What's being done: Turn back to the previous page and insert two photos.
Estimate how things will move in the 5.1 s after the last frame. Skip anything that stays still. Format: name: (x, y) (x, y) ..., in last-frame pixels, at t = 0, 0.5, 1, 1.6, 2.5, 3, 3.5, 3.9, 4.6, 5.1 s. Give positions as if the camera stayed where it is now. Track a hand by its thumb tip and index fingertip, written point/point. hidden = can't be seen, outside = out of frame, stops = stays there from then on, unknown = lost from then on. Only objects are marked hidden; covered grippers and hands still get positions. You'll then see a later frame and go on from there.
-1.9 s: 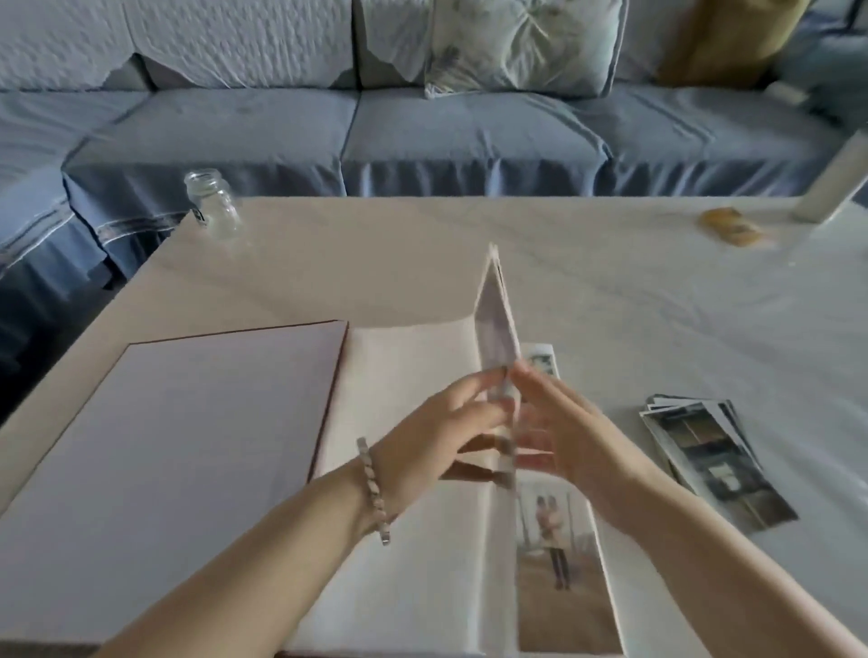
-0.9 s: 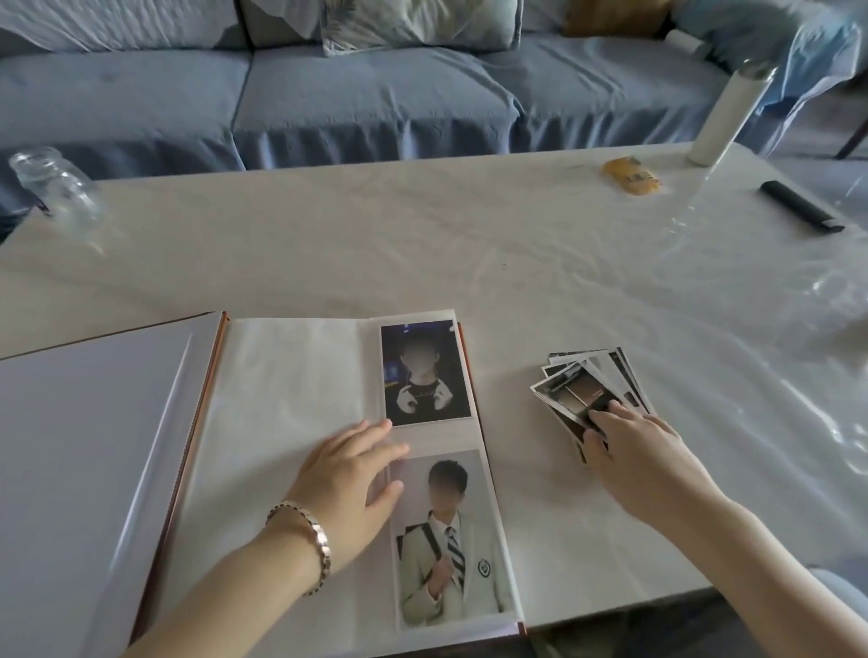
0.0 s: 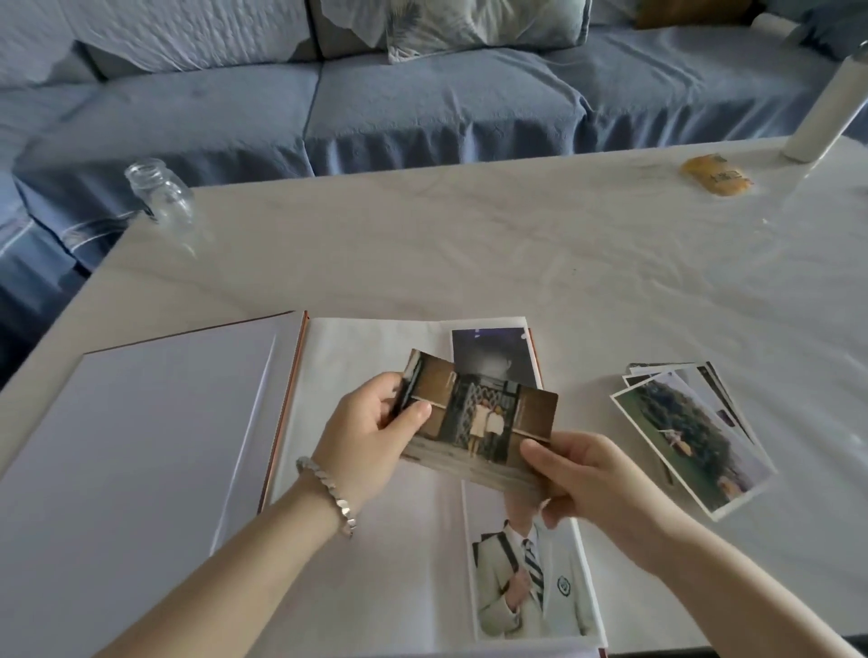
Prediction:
photo of two people in a doorway: (475, 425) (497, 323) (484, 327) (459, 365) (380, 365) (361, 364) stops
photo of a person on grass by a bush: (693, 445) (693, 445) (693, 445) (693, 445) (693, 445) (693, 445) (693, 445) (693, 445) (608, 381) (468, 458)
left hand: (424, 397)/(431, 391) (393, 450)/(369, 415) (392, 445)/(370, 410) (390, 443)/(369, 408) (389, 446)/(366, 418) (390, 441)/(368, 409) (390, 439)/(366, 408) (386, 440)/(362, 411) (444, 393)/(434, 405) (406, 425)/(412, 430)
right hand: (521, 446)/(502, 460) (534, 339)/(525, 355) (525, 342)/(518, 368) (502, 374)/(495, 392) (441, 364)/(439, 368) (412, 352)/(419, 363) (415, 360)/(416, 366) (542, 375)/(546, 354) (618, 410)/(602, 372) (510, 466)/(506, 436)

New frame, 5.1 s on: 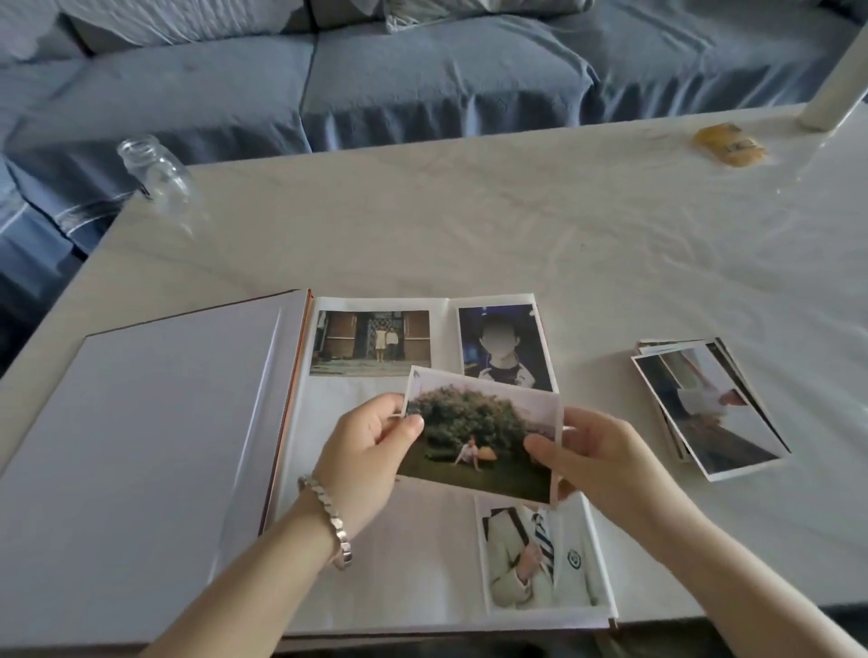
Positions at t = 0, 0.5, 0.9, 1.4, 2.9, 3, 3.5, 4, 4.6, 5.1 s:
photo of a person on grass by a bush: (479, 436) (526, 392) (489, 439) (409, 430) (368, 435) stops
photo of a man in a white shirt: (708, 410) (708, 410) (708, 410) (708, 410) (708, 410) (708, 410) (708, 410) (672, 382) (470, 471) (530, 473)
left hand: (415, 404)/(421, 409) (383, 456)/(340, 430) (384, 454)/(334, 432) (388, 455)/(343, 421) (384, 454)/(346, 421) (386, 456)/(350, 420) (382, 460)/(369, 435) (406, 446)/(397, 421) (417, 446)/(432, 439) (344, 441)/(354, 388)
right hand: (521, 444)/(517, 414) (567, 406)/(575, 429) (521, 440)/(521, 441) (440, 421)/(445, 426) (440, 409)/(433, 417) (440, 414)/(431, 421) (621, 407)/(633, 370) (668, 378)/(649, 370) (519, 456)/(512, 436) (581, 493)/(565, 468)

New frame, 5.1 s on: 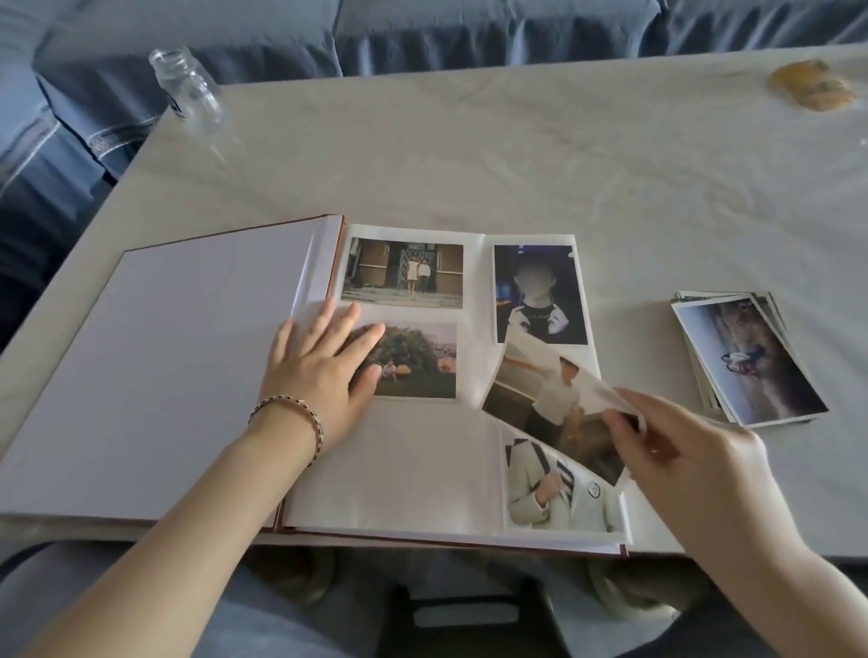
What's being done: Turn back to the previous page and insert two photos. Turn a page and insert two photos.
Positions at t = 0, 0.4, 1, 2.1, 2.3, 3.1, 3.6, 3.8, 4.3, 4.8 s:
photo of a man in a white shirt: (562, 404) (533, 481) (444, 473) (396, 472) (396, 471) (382, 474) (396, 485) stops
photo of a couple in a field: (749, 360) (749, 360) (749, 360) (749, 360) (749, 360) (749, 360) (749, 360) (749, 360) (749, 360) (727, 338)
left hand: (377, 361)/(386, 316) (376, 358)/(384, 312) (369, 351)/(386, 316) (343, 353)/(386, 306) (344, 351)/(386, 306) (347, 351)/(384, 306) (423, 353)/(438, 335) (519, 360)/(505, 334) (537, 318)/(529, 323) (503, 315)/(507, 292)
right hand: (611, 427)/(597, 403) (567, 458)/(561, 456) (477, 449)/(483, 452) (447, 440)/(464, 449) (456, 435)/(467, 449) (454, 440)/(469, 447) (587, 370)/(588, 354) (597, 360)/(589, 338) (546, 359)/(531, 335) (682, 362)/(722, 329)

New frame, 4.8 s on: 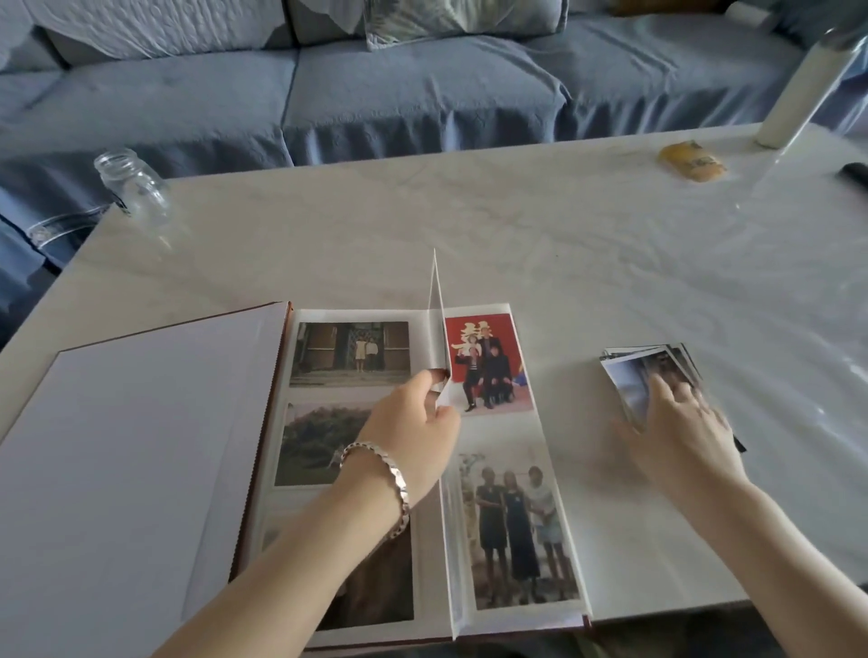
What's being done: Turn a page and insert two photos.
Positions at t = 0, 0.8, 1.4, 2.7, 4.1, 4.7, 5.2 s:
plastic album page with two portraits: (407, 459) (414, 457) (261, 437) (123, 469) stops
photo of a couple in a field: (651, 389) (667, 371) (440, 330) (383, 341) (47, 382) (112, 384) (183, 358)
pale wedding photo with greenery: hidden hidden (468, 336) (398, 422) stops
left hand: (445, 391)/(448, 366) (459, 386)/(464, 376) (200, 417)/(200, 404) (360, 324)/(377, 382) (17, 406)/(6, 398) (68, 403)/(81, 400) (135, 361)/(157, 364)
right hand: (617, 415)/(648, 379) (671, 387)/(662, 395) (470, 337)/(463, 330) (425, 375)/(400, 351) (155, 441)/(190, 360) (166, 439)/(212, 383) (155, 439)/(189, 361)

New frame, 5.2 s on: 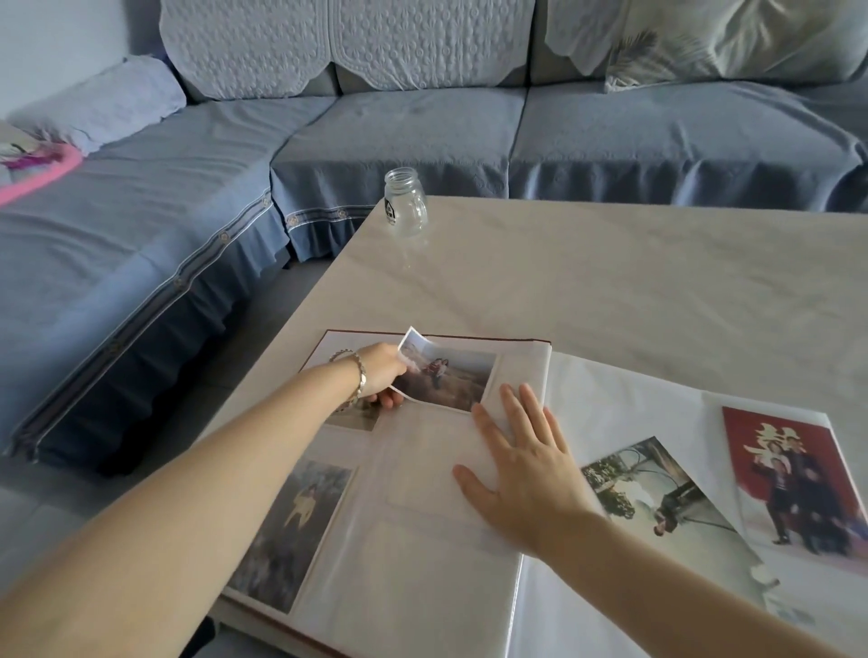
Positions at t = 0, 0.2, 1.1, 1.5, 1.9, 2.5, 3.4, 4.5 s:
plastic album page with two portraits: (391, 464) (391, 464) (391, 464) (391, 464) (395, 466) (390, 462) (392, 483) (392, 483)
photo of a couple in a field: (442, 372) (443, 373) (476, 380) (475, 379) (480, 378) (491, 374) (497, 389) (497, 389)
pale wedding photo with greenery: (674, 518) (674, 518) (674, 518) (674, 518) (674, 518) (674, 518) (674, 518) (442, 387)
left hand: (403, 363)/(416, 370) (400, 360)/(409, 371) (444, 376)/(423, 370) (441, 373)/(422, 370) (434, 362)/(423, 368) (426, 347)/(417, 343) (472, 383)/(474, 350) (414, 426)/(411, 413)
right hand: (465, 465)/(469, 384) (472, 462)/(483, 432) (507, 497)/(491, 466) (507, 497)/(489, 467) (508, 497)/(490, 466) (510, 500)/(489, 467) (504, 501)/(491, 475) (536, 464)/(537, 426)

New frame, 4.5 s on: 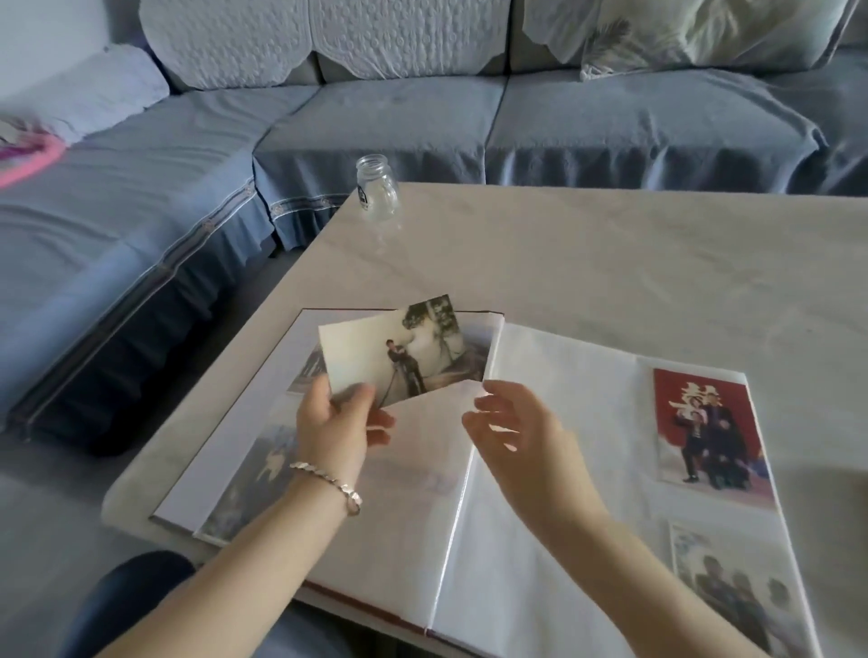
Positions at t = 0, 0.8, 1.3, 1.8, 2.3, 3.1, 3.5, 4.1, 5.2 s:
plastic album page with two portraits: (346, 441) (346, 441) (346, 441) (346, 441) (346, 441) (346, 441) (338, 444) (332, 428) (352, 432)
pale wedding photo with greenery: (393, 353) (296, 392) (255, 378) (291, 401) (307, 410) (395, 427) (396, 422) (404, 417) (418, 428)
left hand: (362, 385)/(360, 374) (267, 417)/(227, 364) (228, 401)/(195, 347) (258, 419)/(237, 365) (275, 430)/(259, 375) (334, 416)/(345, 408) (360, 421)/(338, 403) (350, 405)/(341, 402) (450, 447)/(438, 384)
right hand: (463, 411)/(469, 381) (426, 464)/(431, 457) (426, 469)/(430, 453) (426, 469)/(430, 453) (426, 469)/(429, 451) (430, 470)/(430, 449) (458, 504)/(468, 462) (458, 491)/(459, 458) (485, 494)/(461, 461)

